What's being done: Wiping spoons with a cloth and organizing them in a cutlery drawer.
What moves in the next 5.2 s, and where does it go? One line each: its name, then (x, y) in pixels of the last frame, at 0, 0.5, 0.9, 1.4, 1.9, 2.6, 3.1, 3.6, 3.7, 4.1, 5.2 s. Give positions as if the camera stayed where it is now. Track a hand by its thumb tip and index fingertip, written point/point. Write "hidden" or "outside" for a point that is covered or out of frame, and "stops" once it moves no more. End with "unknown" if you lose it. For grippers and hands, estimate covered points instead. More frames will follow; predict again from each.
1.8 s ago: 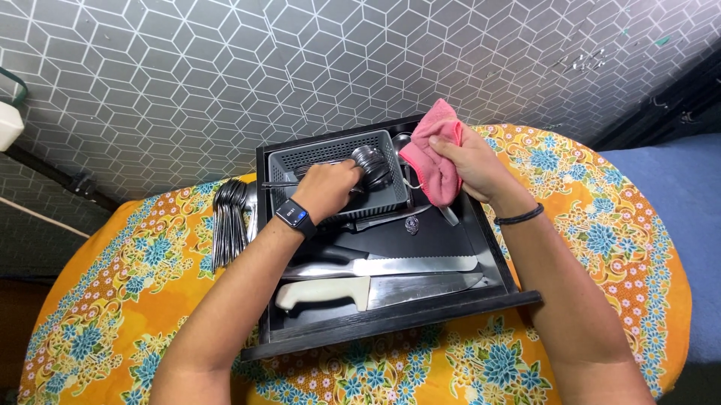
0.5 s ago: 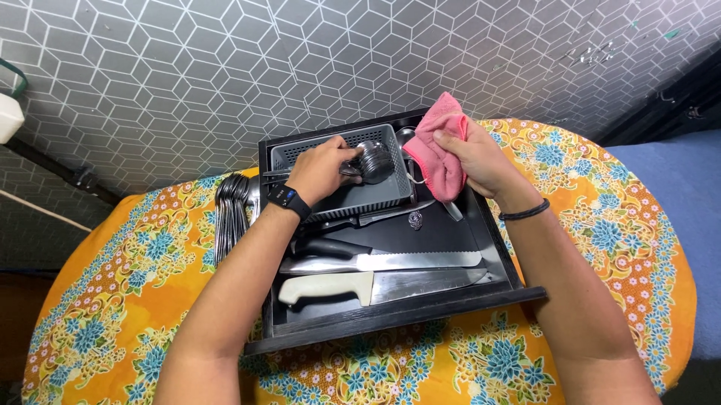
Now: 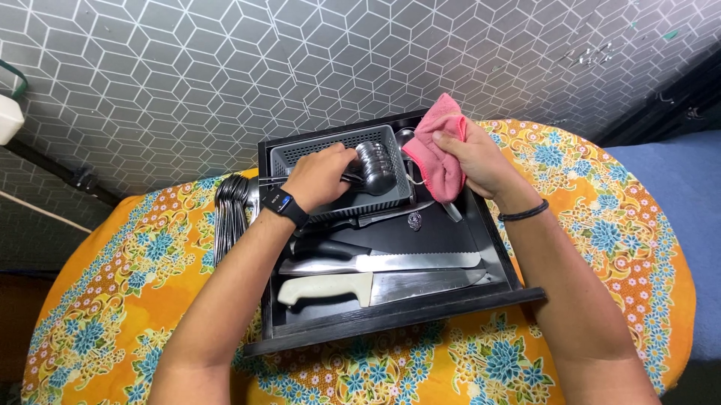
pink cloth: (437, 149) (437, 148) (439, 148) (440, 151) (472, 135) (370, 191) (391, 170) (372, 185) (382, 178) (371, 179) (382, 187)
steel spoon: (318, 177) (313, 177) (309, 177) (301, 178) (270, 192) (333, 215) (342, 207) (331, 218) (337, 212) (339, 215) (352, 217)
steel spoon: (332, 180) (355, 166) (358, 170) (306, 168) (272, 183) (279, 218) (285, 243) (284, 244) (285, 243) (294, 242) (320, 238)
left hand: (345, 184)/(354, 161) (377, 178)/(363, 152) (374, 184)/(369, 156) (316, 173)/(326, 165) (275, 186)/(282, 190) (326, 222)/(334, 191) (332, 211)/(339, 195) (333, 214)/(341, 203) (334, 215)/(347, 198) (336, 233)/(347, 219) (349, 226)/(358, 230)
right hand: (440, 138)/(438, 129) (441, 139)/(438, 131) (442, 138)/(439, 130) (446, 159)/(432, 155) (484, 127)/(480, 120) (361, 209)/(358, 195) (381, 183)/(373, 170) (367, 202)/(357, 189) (370, 193)/(361, 178) (373, 207)/(373, 189) (378, 180)/(368, 177)

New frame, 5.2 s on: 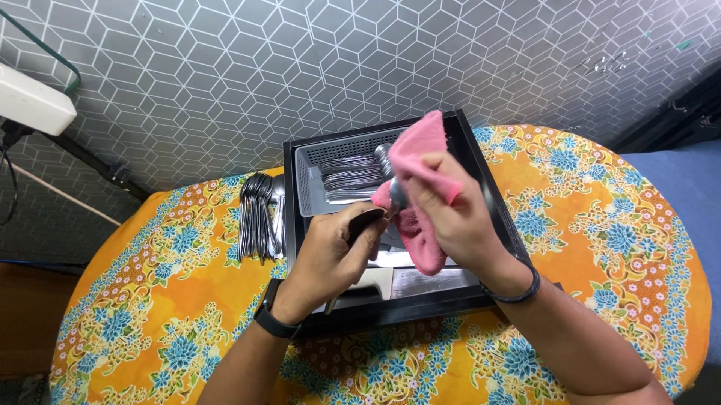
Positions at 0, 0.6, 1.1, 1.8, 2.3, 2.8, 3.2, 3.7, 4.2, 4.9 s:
pink cloth: (416, 183) (406, 173) (409, 202) (401, 208) (412, 191) (398, 204) (413, 197) (393, 205) (404, 197) (422, 265)
steel spoon: (385, 211) (387, 213) (381, 222) (380, 229) (386, 222) (377, 226) (386, 222) (379, 231) (384, 227) (376, 258)
steel spoon: (354, 231) (353, 233) (356, 239) (353, 241) (351, 239) (349, 237) (355, 240) (367, 262) (374, 248) (343, 261)
left hand: (382, 219)/(390, 224) (383, 226)/(393, 221) (387, 231)/(393, 229) (379, 237)/(388, 235) (383, 229)/(394, 227) (379, 229)/(385, 240) (380, 230)/(391, 230) (377, 242)/(385, 238) (380, 245)/(389, 227) (366, 273)/(369, 266)
right hand: (412, 176)/(402, 174) (411, 181)/(415, 175) (409, 193)/(411, 184) (393, 220)/(399, 205) (411, 202)/(409, 187) (390, 215)/(392, 204) (397, 204)/(406, 192) (379, 223)/(382, 211) (393, 213)/(396, 196) (416, 240)/(406, 248)

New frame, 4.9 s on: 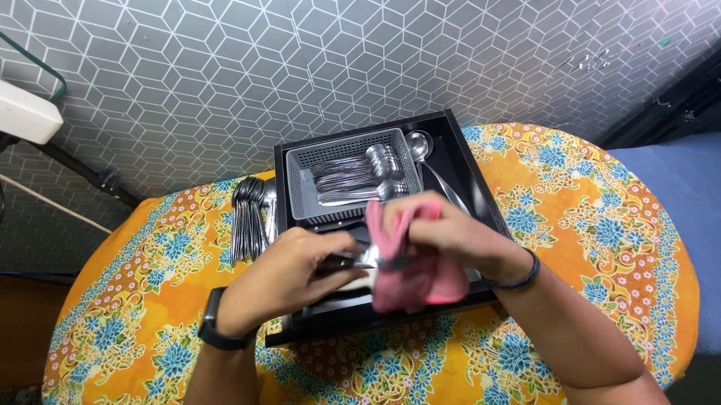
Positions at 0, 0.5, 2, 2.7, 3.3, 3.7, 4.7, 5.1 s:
pink cloth: (412, 264) (423, 244) (435, 165) (413, 193) (410, 199) (397, 207) (403, 202) (405, 199)
steel spoon: (366, 259) (377, 242) (389, 199) (366, 208) (395, 195) (395, 181) (397, 187) (394, 189)
steel spoon: (333, 262) (347, 257) (346, 246) (316, 247) (348, 255) (365, 262) (326, 239) (349, 247)
left hand: (357, 274)/(359, 266) (368, 250)/(355, 256) (356, 251)/(377, 212) (316, 254)/(344, 218) (343, 258)/(379, 207) (361, 258)/(381, 209) (336, 232)/(351, 209) (354, 243)/(370, 220)
right hand: (406, 239)/(396, 247) (409, 218)/(397, 216) (430, 151)/(432, 157) (397, 205)/(395, 199) (410, 183)/(404, 162) (388, 201)/(377, 181) (407, 188)/(413, 182) (405, 187)/(404, 183)

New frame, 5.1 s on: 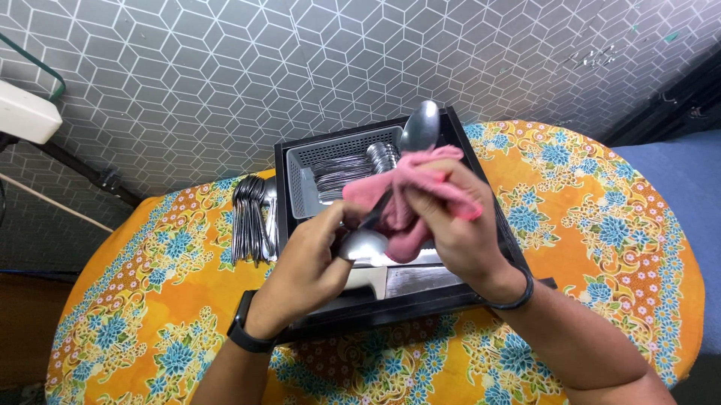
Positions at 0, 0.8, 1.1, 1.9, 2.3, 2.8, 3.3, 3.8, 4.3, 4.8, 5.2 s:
pink cloth: (406, 198) (427, 190) (427, 185) (386, 247) (382, 256) (512, 153) (464, 169) stops
steel spoon: (394, 188) (400, 210) (396, 207) (346, 241) (326, 229) (254, 187) (337, 180) (356, 176) hidden hidden hidden
steel spoon: (349, 246) (358, 260) (346, 255) (339, 219) (320, 214) (263, 178) (359, 183) (374, 186) (372, 188) (367, 178) (367, 178)
left hand: (354, 243)/(371, 220) (345, 265)/(382, 222) (344, 255)/(375, 222) (357, 248)/(357, 250) (348, 226)/(332, 252) (272, 174)/(272, 209) (364, 182)/(383, 184) (381, 177)/(387, 172) (381, 191)/(379, 180) (370, 173)/(382, 163) (366, 170)/(373, 168)
right hand: (406, 186)/(405, 182) (435, 165)/(432, 149) (441, 159)/(444, 141) (380, 270)/(377, 266) (366, 269)/(367, 266) (516, 147)/(501, 150) (466, 147)/(460, 139) (464, 149)/(449, 136) (460, 148)/(445, 135) stops

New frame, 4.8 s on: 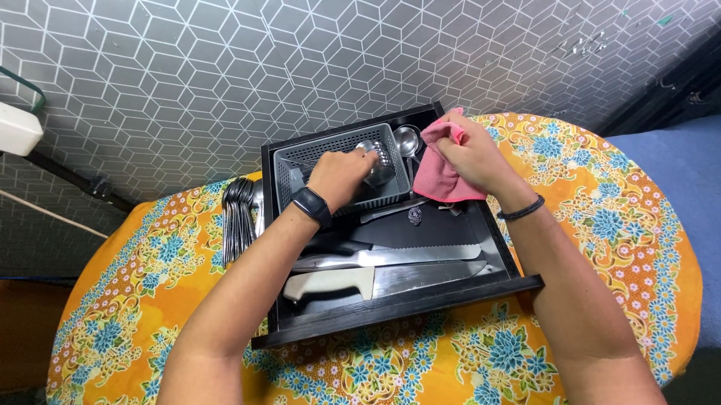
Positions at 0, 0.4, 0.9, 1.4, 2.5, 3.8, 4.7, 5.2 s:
pink cloth: (444, 163) (444, 162) (444, 162) (443, 163) (368, 207) (359, 206) (365, 232) (370, 217)
steel spoon: (355, 177) (355, 177) (356, 179) (355, 180) (345, 215) (366, 237) (362, 252) (370, 247)
left hand: (358, 172)/(370, 161) (354, 168)/(361, 167) (358, 176)/(361, 170) (364, 189)/(361, 174) (352, 231)/(344, 195) (347, 265)/(369, 226) (366, 269)/(376, 235) (368, 267)/(374, 228)
right hand: (441, 144)/(426, 133) (439, 144)/(425, 134) (439, 143)/(426, 134) (439, 144)/(426, 135) (373, 205)/(363, 202) (373, 209)/(386, 206) (373, 245)/(377, 235) (368, 223)/(397, 232)

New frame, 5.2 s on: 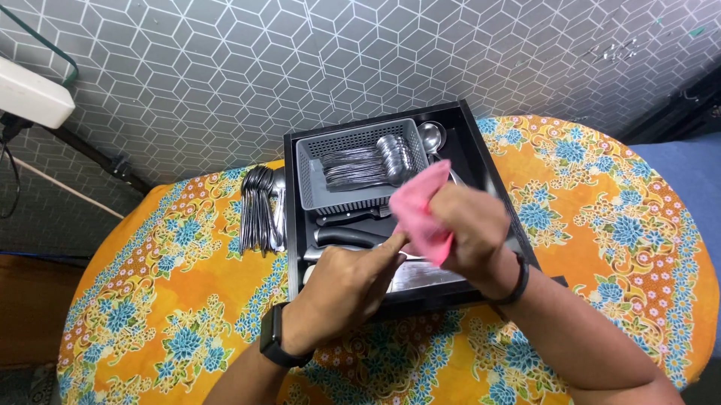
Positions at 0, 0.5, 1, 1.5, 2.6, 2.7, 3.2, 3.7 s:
pink cloth: (420, 211) (421, 207) (442, 201) (553, 128) (467, 170) stops
steel spoon: (400, 242) (401, 240) (380, 229) (373, 173) hidden hidden hidden hidden
left hand: (396, 263)/(407, 224) (385, 255)/(407, 235) (370, 240)/(367, 240) (360, 181)/(378, 178) (337, 173)/(330, 160) (327, 168)/(316, 150) stops
right hand: (405, 218)/(432, 228) (393, 230)/(413, 194) (444, 166)/(436, 154) (581, 79)/(577, 74) (484, 109)/(485, 86) (459, 124)/(461, 97) (438, 150)/(457, 111) (440, 152)/(458, 111)

